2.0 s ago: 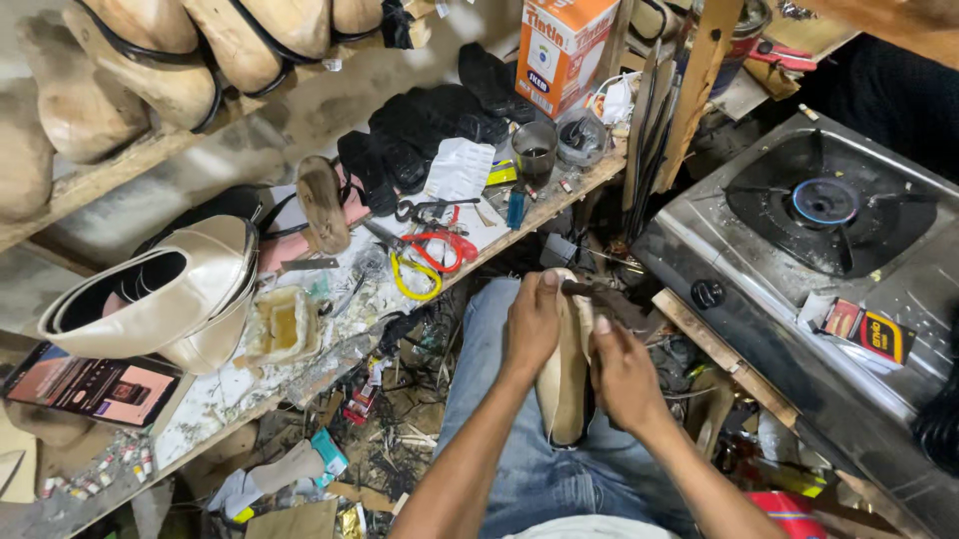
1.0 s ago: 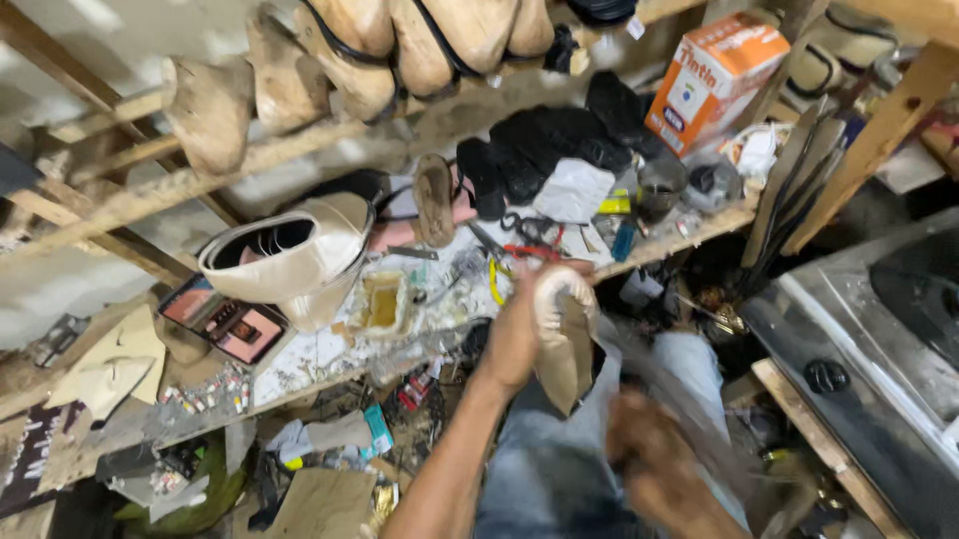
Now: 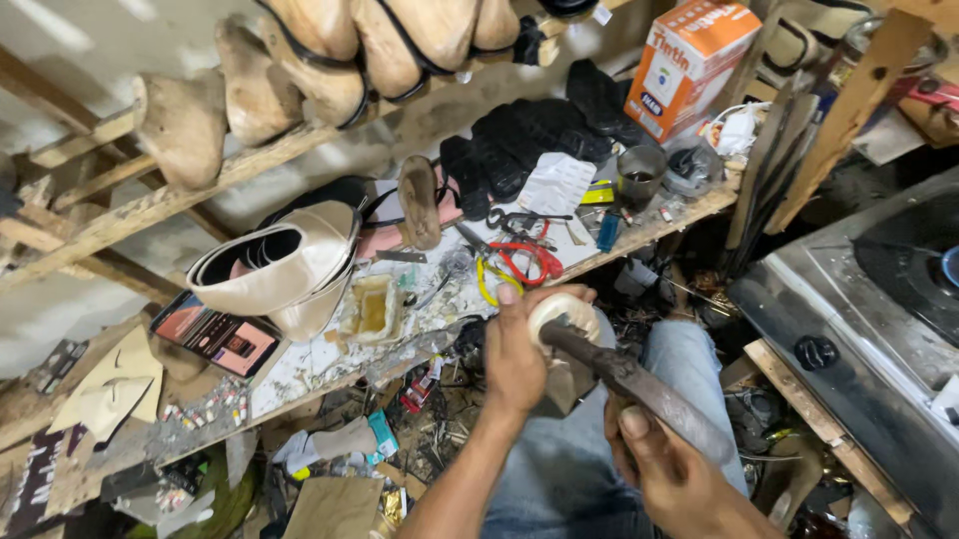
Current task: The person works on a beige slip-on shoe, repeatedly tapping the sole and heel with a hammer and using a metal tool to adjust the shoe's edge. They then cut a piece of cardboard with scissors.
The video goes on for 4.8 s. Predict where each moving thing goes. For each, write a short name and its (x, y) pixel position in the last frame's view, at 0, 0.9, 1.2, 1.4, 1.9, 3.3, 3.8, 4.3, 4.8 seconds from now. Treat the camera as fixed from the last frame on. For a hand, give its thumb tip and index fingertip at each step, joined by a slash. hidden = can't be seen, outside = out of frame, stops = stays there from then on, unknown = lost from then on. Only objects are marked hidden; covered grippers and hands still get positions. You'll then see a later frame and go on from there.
beige slip-on shoe on a wooden last: (565, 352) (610, 355) (625, 372) (605, 353) (549, 275) (491, 324) (498, 320) (611, 357) outside
cobbler's hammer with dark handle: (637, 397) (533, 462) stops
left hand: (499, 285)/(578, 293) (462, 303)/(504, 306) (607, 389)/(602, 309) (604, 364)/(571, 288) (569, 297)/(526, 238) (481, 332)/(485, 318) (495, 332)/(501, 318) (548, 299)/(556, 280) (596, 319)/(609, 312)
right hand: (642, 416)/(607, 425) (667, 404)/(681, 339) (662, 413)/(608, 357) (646, 397)/(595, 341) (558, 287)/(565, 237) (484, 356)/(501, 311) (495, 341)/(512, 312) (635, 419)/(673, 341) outside

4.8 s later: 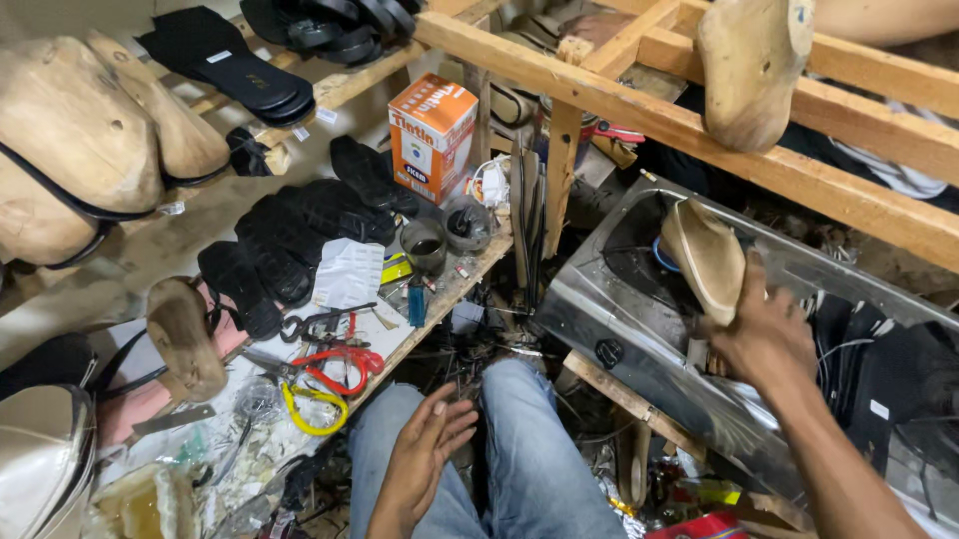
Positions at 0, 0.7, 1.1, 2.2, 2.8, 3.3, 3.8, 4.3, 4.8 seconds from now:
beige slip-on shoe on a wooden last: (704, 259) (701, 226) (651, 262) (370, 467) (379, 462) (416, 439) (412, 455) (425, 427) (422, 463)
dark metal pincers: (318, 323) (318, 323) (318, 323) (318, 323) (342, 307) (450, 423) (433, 435) (459, 474) (427, 491)
left hand: (441, 406)/(452, 389) (454, 407)/(461, 393) (487, 411)/(484, 384) (377, 508)/(337, 459) (360, 459)/(352, 439) (408, 468)/(388, 422) (405, 431)/(393, 407) (416, 417)/(388, 390) (401, 493)/(389, 461)
right hand: (701, 327)/(758, 257) (691, 284)/(751, 218) (664, 321)/(703, 269) (342, 421)/(331, 412) (313, 284)/(322, 273) (458, 455)/(469, 439) (448, 462)/(451, 441) (488, 499)/(489, 489) (486, 515)/(466, 492)

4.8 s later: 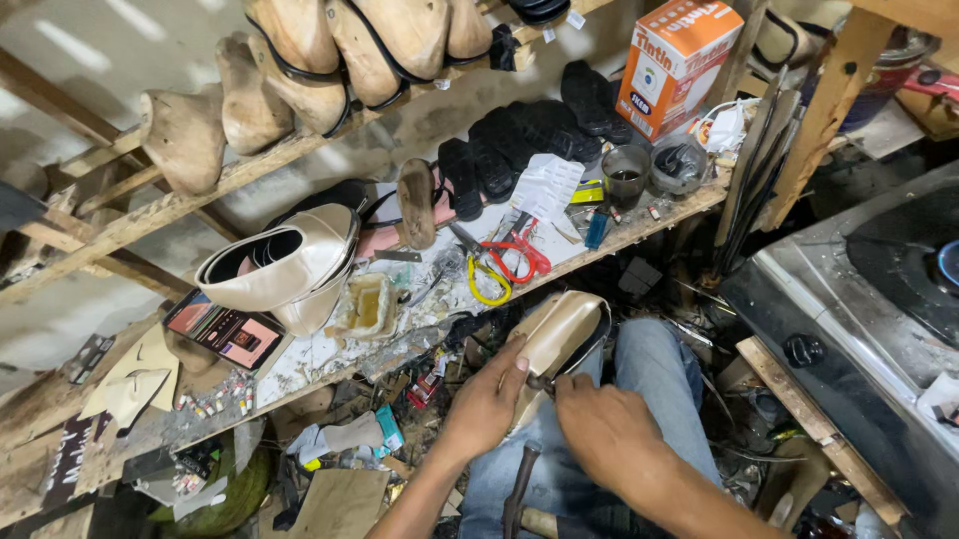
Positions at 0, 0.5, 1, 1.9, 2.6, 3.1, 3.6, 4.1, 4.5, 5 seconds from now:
beige slip-on shoe on a wooden last: (548, 352) (548, 353) (538, 367) (537, 346) (535, 327) (538, 324) (537, 323) (547, 321) (534, 346) (542, 327)
dark metal pincers: (545, 385) (563, 397) (570, 434) (550, 379) (544, 326) (536, 371) (543, 361) (539, 337) (559, 287) (571, 351)
left hand: (524, 364)/(523, 340) (528, 356)/(522, 317) (559, 327)/(540, 288) (497, 392)/(486, 354) (497, 337)/(495, 318) (495, 330)/(496, 313) (496, 324)/(500, 307) (510, 335)/(513, 306) (499, 374)/(503, 324) (507, 373)/(501, 323)
right hand: (588, 423)/(578, 397) (601, 423)/(598, 407) (609, 470)/(589, 434) (579, 406)/(567, 386) (574, 345)/(569, 332) (536, 392)/(537, 308) (545, 386)/(529, 341) (569, 353)/(569, 339) (572, 297)/(565, 285) (587, 368)/(597, 368)

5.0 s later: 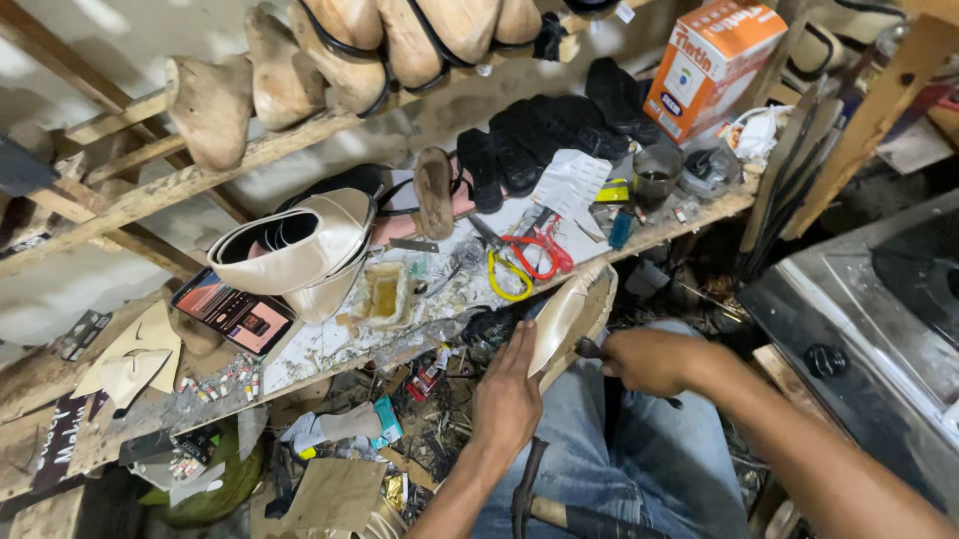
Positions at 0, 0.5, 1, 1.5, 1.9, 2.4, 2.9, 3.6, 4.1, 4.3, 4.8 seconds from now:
beige slip-on shoe on a wooden last: (569, 326) (565, 335) (570, 318) (574, 324) (572, 317) (570, 321) (566, 349) (561, 349) (623, 390) (640, 383) (638, 347)
dark metal pincers: (595, 352) (578, 347) (579, 349) (574, 339) (574, 338) (604, 348) (562, 210) stops
left hand: (532, 371)/(528, 320) (547, 343)/(532, 312) (547, 343)/(533, 305) (553, 352)/(537, 310) (559, 336)/(541, 294) (561, 323)/(540, 288) (552, 351)/(545, 308) (525, 312)/(548, 315) (535, 263)/(589, 278) (564, 233)/(635, 242) (586, 290)/(653, 301)
right hand: (613, 370)/(622, 370) (585, 365)/(587, 351) (601, 360)/(598, 346) (602, 369)/(601, 361) (603, 356)/(600, 338) (617, 357)/(617, 343) (564, 226)/(567, 188) (622, 356)/(597, 313) (653, 398)/(649, 381) (674, 416)/(642, 388) (622, 422)/(695, 360)

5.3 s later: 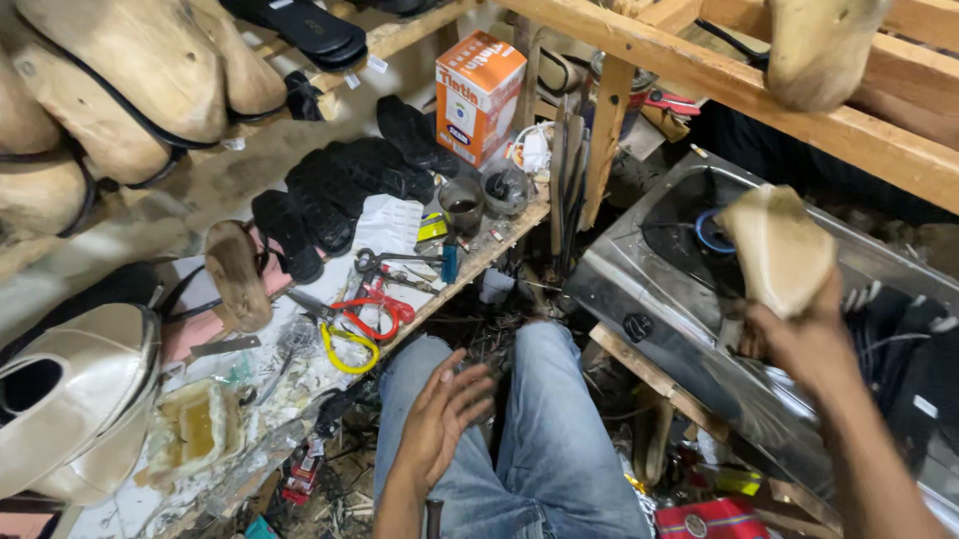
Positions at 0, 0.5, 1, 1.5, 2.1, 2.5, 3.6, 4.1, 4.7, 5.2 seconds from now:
beige slip-on shoe on a wooden last: (776, 252) (752, 243) (516, 398) (496, 393) (502, 394) (500, 395) (488, 407) (489, 404) (484, 404) (505, 390)
left hand: (450, 376)/(465, 357) (480, 388)/(482, 362) (478, 418)/(438, 348) (413, 386)/(423, 366) (286, 461)/(283, 455) outside outside outside (347, 488)/(346, 468) (439, 377)/(445, 354)
right hand: (738, 300)/(819, 258) (736, 308)/(797, 241) (541, 390)/(529, 357) (441, 426)/(413, 360) (450, 420)/(426, 367) (449, 419)/(432, 342) (438, 426)/(424, 349) (436, 427)/(421, 349) (440, 425)/(441, 334) (489, 424)/(491, 339)

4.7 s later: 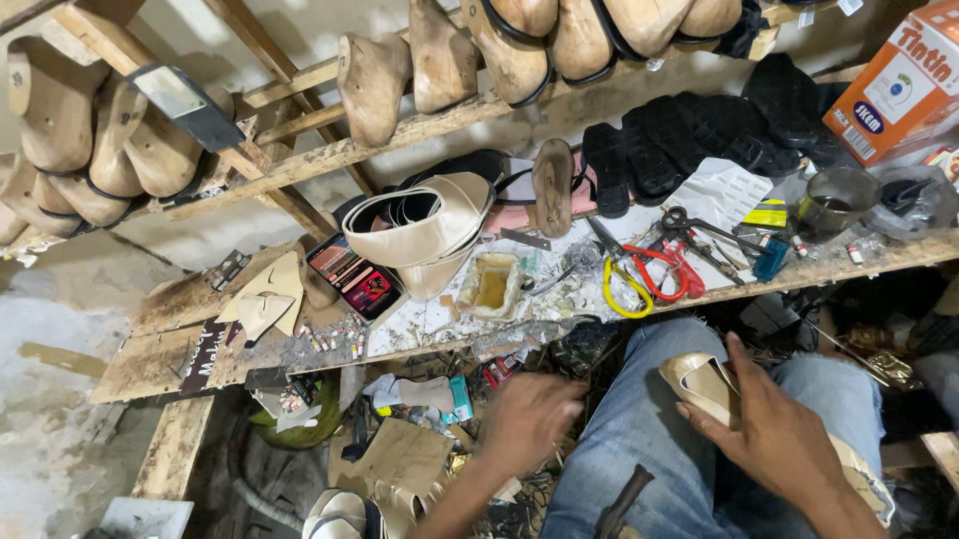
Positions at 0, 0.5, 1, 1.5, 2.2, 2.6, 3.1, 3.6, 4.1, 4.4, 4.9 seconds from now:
beige slip-on shoe on a wooden last: (749, 427) (785, 428) outside (803, 417) (774, 421) (756, 422) (760, 407) (765, 416) (769, 416) (768, 416) (777, 414)
left hand: (574, 408)/(578, 391) (715, 369)/(726, 351) (731, 387)/(737, 377) (725, 357)/(738, 336) (702, 382)/(704, 353) (688, 379)/(691, 351) (697, 362)/(697, 341) (697, 375)/(693, 347) (707, 389)/(695, 350) (709, 400)/(696, 349) (747, 397)/(731, 342)
right hand: (685, 414)/(734, 330) (740, 448)/(796, 367) outside (772, 453)/(807, 374) (734, 412)/(751, 358) (710, 386)/(725, 377) (721, 426)/(756, 347) (724, 428)/(746, 354) (723, 433)/(745, 356) (724, 432)/(746, 358) (731, 426)/(768, 350)

